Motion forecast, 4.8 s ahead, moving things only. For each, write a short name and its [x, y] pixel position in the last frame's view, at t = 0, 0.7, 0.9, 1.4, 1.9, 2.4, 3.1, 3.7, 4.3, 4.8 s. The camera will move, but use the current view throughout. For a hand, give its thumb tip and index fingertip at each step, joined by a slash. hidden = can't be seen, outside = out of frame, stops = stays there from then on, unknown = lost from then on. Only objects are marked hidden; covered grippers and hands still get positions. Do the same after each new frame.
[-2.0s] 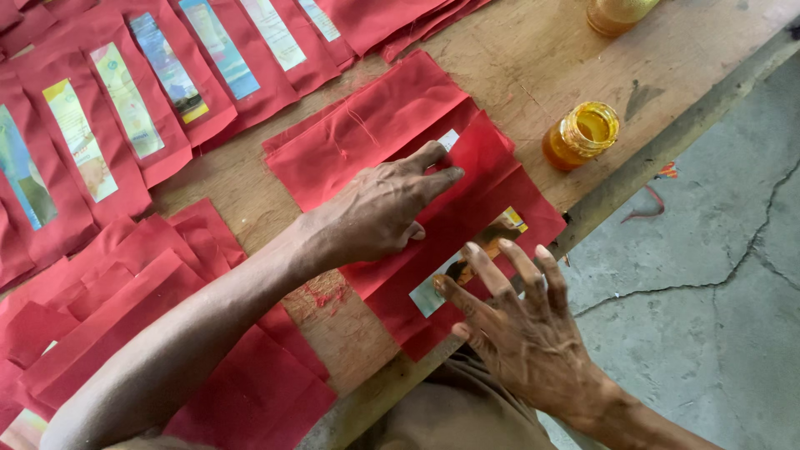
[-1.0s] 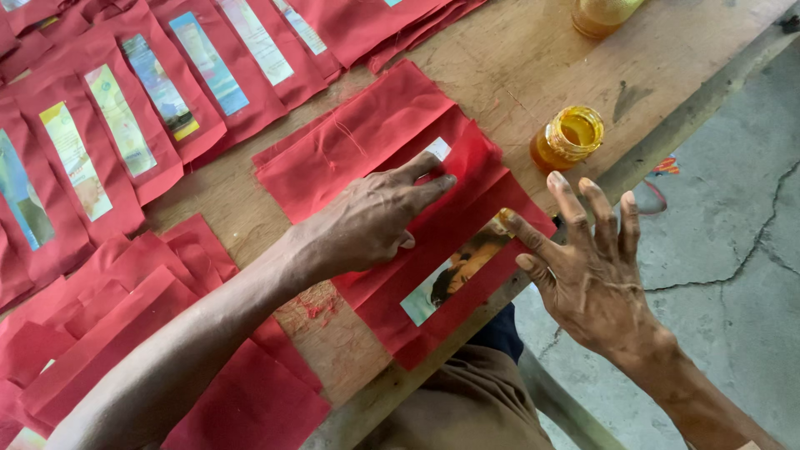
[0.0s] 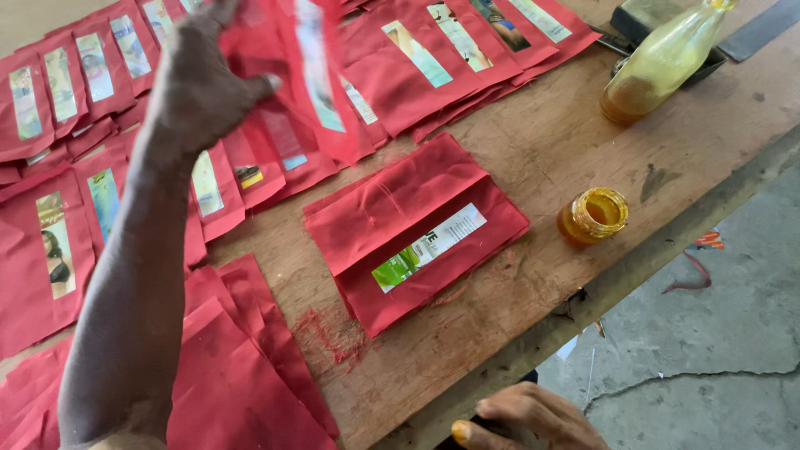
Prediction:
red fabric piece with orange-black portrait strip: [294, 75] [358, 23] [361, 25] [361, 72] [357, 76] [353, 76] [367, 61] [364, 76] [353, 84] [353, 84]
left hand: [273, 81]/outside [341, 7]/outside [355, 58]/[285, 1] [353, 70]/[311, 29] [354, 91]/[323, 10] [359, 85]/[323, 12] [362, 60]/[318, 1] [350, 85]/[304, 28] [326, 96]/[298, 59] [443, 218]/[440, 215]
right hand: [484, 446]/[465, 429] [501, 436]/[492, 421] [497, 413]/[508, 386] [513, 416]/[498, 395] [495, 420]/[483, 392] [491, 423]/[478, 391] [491, 429]/[477, 402] [492, 431]/[480, 410] [495, 407]/[483, 375] [498, 266]/[533, 192]

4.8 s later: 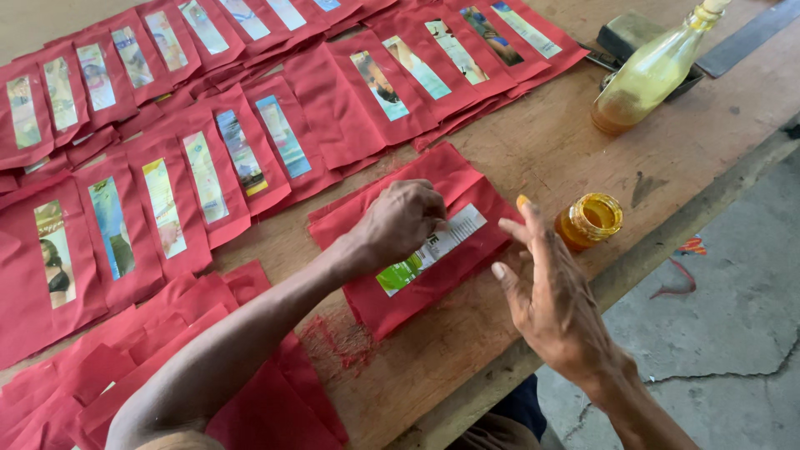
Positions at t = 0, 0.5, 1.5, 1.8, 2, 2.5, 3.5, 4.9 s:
red fabric piece with green-white strip: [419, 238] [419, 238] [414, 238] [391, 205] [360, 147] [272, 142] [508, 267] [474, 303]
left hand: [443, 224]/[439, 221] [476, 238]/[472, 213] [466, 230]/[471, 223] [387, 151]/[399, 154] [266, 70]/[269, 101] [159, 52]/[160, 60] [456, 306]/[465, 270] [463, 304]/[499, 252]
right hand: [498, 268]/[530, 197] [507, 225]/[529, 166] [506, 241]/[518, 192] [502, 241]/[513, 193] [500, 243]/[512, 193] [496, 247]/[511, 194] [598, 265]/[618, 172] [724, 329]/outside

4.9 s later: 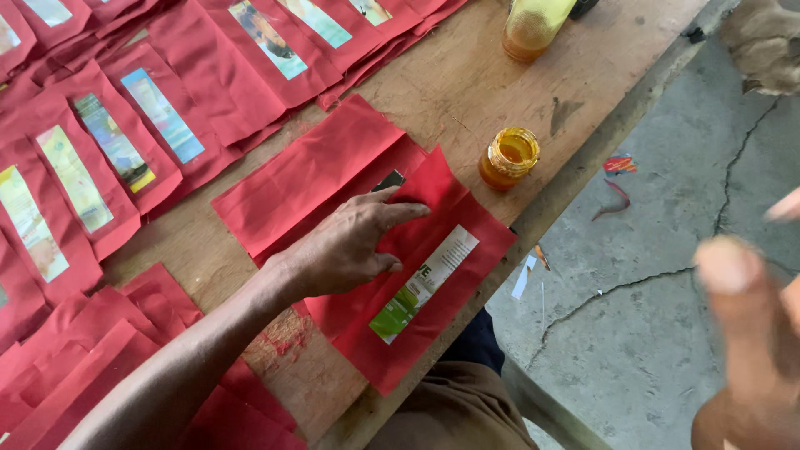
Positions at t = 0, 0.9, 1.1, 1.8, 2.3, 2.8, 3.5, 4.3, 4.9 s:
red fabric piece with green-white strip: [410, 269] [408, 272] [410, 271] [408, 272] [407, 273] [413, 270] [409, 272] [405, 272] [316, 240]
left hand: [396, 273]/[425, 212] [396, 268]/[425, 211] [398, 267]/[427, 210] [395, 266]/[419, 202] [397, 267]/[419, 204] [396, 258]/[420, 202] [394, 269]/[418, 204] [393, 268]/[416, 203] [287, 241]/[285, 157]
right hand: [636, 266]/[748, 162] [448, 368]/[430, 272] [441, 377]/[421, 282] [467, 299]/[461, 246] [439, 326]/[417, 281] [408, 352]/[385, 305] [407, 360]/[380, 322] [469, 275]/[450, 231] [415, 387]/[397, 352]

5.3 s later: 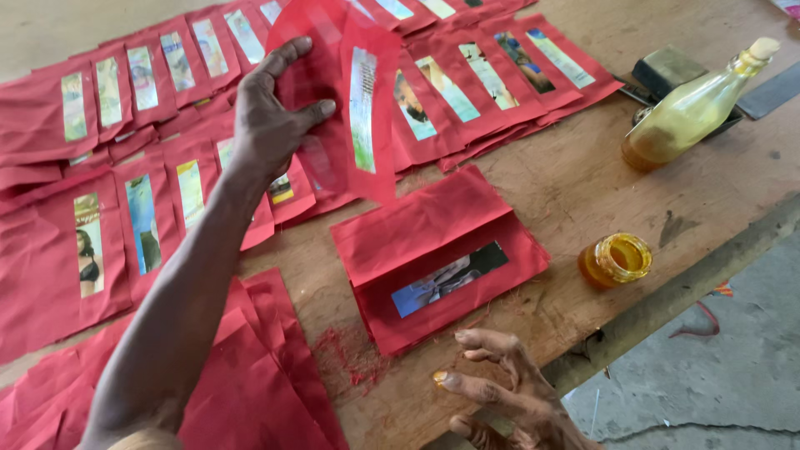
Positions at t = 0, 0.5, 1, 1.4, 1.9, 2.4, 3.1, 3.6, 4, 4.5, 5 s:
red fabric piece with green-white strip: [335, 100] [338, 82] [296, 44] [340, 71] [349, 113] [343, 123] [345, 119] [352, 114] [347, 116] [354, 118] [354, 118]
left hand: [335, 104]/[310, 38] [345, 66]/[312, 15] [317, 49]/outside [347, 57]/[315, 8] [338, 109]/[312, 66] [341, 104]/[303, 65] [345, 117]/[310, 49] [341, 114]/[318, 42] [341, 115]/[311, 45] [303, 96]/[287, 58] [386, 62]/[380, 39]
right hand: [452, 421]/[444, 382] [466, 406]/[461, 367] [463, 408]/[458, 369] [470, 407]/[466, 370] [476, 410]/[473, 374] [487, 410]/[483, 381] [432, 149]/[447, 104] [416, 124]/[423, 86] [402, 131]/[381, 96] [403, 136]/[385, 93] [449, 266]/[426, 225]

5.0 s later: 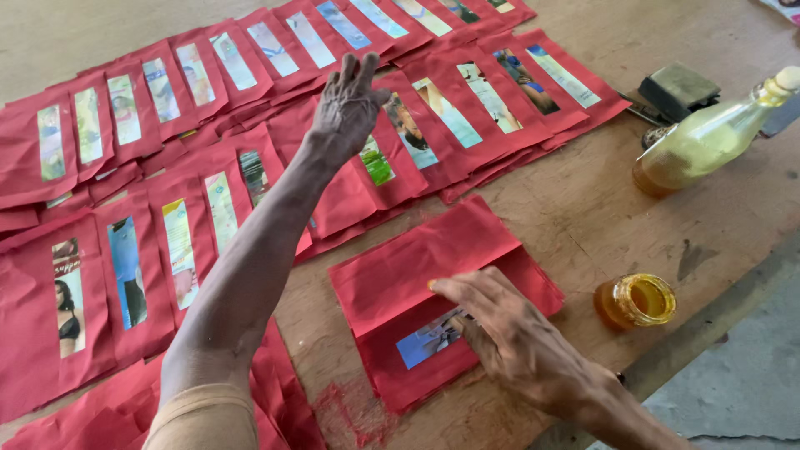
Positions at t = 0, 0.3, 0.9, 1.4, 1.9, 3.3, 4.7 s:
red fabric piece with blue-black strip: [440, 297] [440, 297] [440, 297] [440, 297] [440, 297] [443, 298] [417, 335]
left hand: [382, 94]/[375, 69] [383, 89]/[393, 85] [392, 91]/[398, 78] [368, 89]/[381, 67] [461, 258]/[453, 250] [440, 272]/[450, 265] [369, 338]/[407, 296]
right hand: [460, 323]/[433, 280] [485, 331]/[459, 296] [508, 350]/[495, 308] [522, 342]/[502, 297] [541, 317]/[560, 259] [541, 246]/[547, 192] [502, 215]/[509, 178]

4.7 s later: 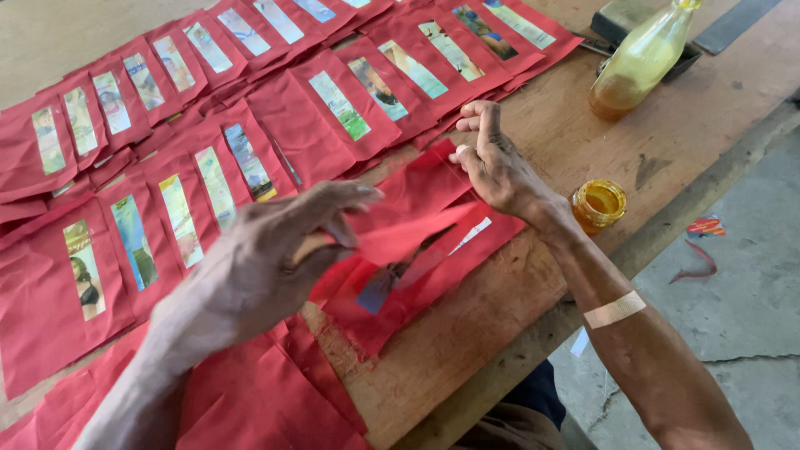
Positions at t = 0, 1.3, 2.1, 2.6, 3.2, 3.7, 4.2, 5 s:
red fabric piece with blue-black strip: [394, 256] [491, 272] [485, 308] [472, 297] stops
left hand: [343, 246]/[369, 201] [442, 366]/[497, 330] [472, 311]/[499, 251] [459, 285]/[489, 227] [462, 294]/[485, 229] stops
right hand: [465, 149]/[467, 114] [540, 256]/[544, 125] [619, 246]/[609, 198] [640, 243]/[642, 200] [544, 373]/[547, 280] [500, 416]/[480, 326] [483, 432]/[454, 358] [520, 328]/[503, 284]

